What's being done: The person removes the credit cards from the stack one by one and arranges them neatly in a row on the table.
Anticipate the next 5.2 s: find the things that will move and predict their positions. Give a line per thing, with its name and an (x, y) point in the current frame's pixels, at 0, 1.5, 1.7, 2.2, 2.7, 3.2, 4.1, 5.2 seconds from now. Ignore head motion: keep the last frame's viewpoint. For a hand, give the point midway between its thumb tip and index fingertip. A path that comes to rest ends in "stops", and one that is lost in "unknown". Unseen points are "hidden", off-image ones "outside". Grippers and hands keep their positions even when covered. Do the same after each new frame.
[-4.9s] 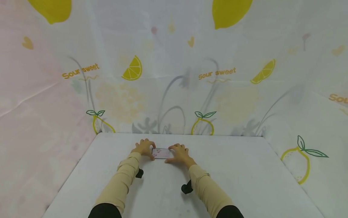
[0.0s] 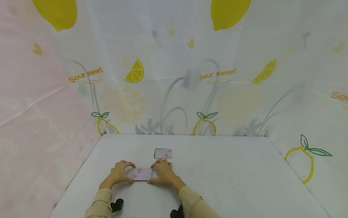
right hand: (146, 176) (145, 176) (145, 176) (145, 176) (146, 175) (149, 167) (155, 160) (163, 157)

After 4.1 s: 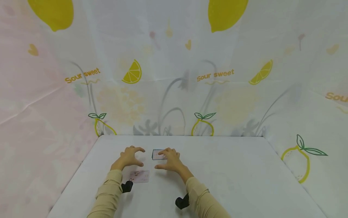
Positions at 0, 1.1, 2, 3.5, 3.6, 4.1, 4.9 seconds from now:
left hand: (140, 160) (146, 156) (147, 156) (151, 155) stops
right hand: (153, 161) (161, 158) (165, 156) stops

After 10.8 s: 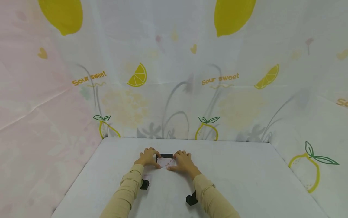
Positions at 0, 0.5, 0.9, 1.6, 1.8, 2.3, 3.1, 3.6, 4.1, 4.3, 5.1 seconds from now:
pink floral credit card: (166, 163) (167, 163) (166, 163) (166, 163) (165, 164) (167, 161) (167, 164) (167, 168) (167, 170) (168, 170) (166, 175)
left hand: (157, 164) (157, 164) (157, 164) (157, 164) (157, 164) (157, 163) (157, 166) (157, 170) (157, 173) (157, 174) (156, 178)
right hand: (167, 165) (168, 165) (168, 166) (168, 166) (169, 166) (169, 163) (171, 166) (171, 170) (172, 173) (172, 173) (170, 177)

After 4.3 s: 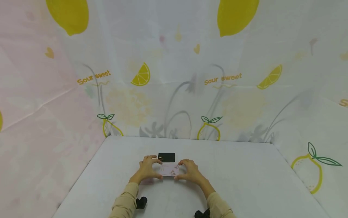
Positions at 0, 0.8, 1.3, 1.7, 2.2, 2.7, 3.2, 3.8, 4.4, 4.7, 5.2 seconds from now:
pink floral credit card: (170, 169) (168, 174) (168, 174) (168, 173) (168, 173) (169, 173) (167, 174) (165, 174) (164, 178) stops
left hand: (159, 172) (158, 176) (158, 176) (157, 176) (157, 173) (156, 171) (156, 175) (152, 174) (151, 180) stops
right hand: (174, 172) (172, 176) (171, 176) (172, 175) (172, 175) (172, 175) (171, 176) (169, 176) (168, 180) stops

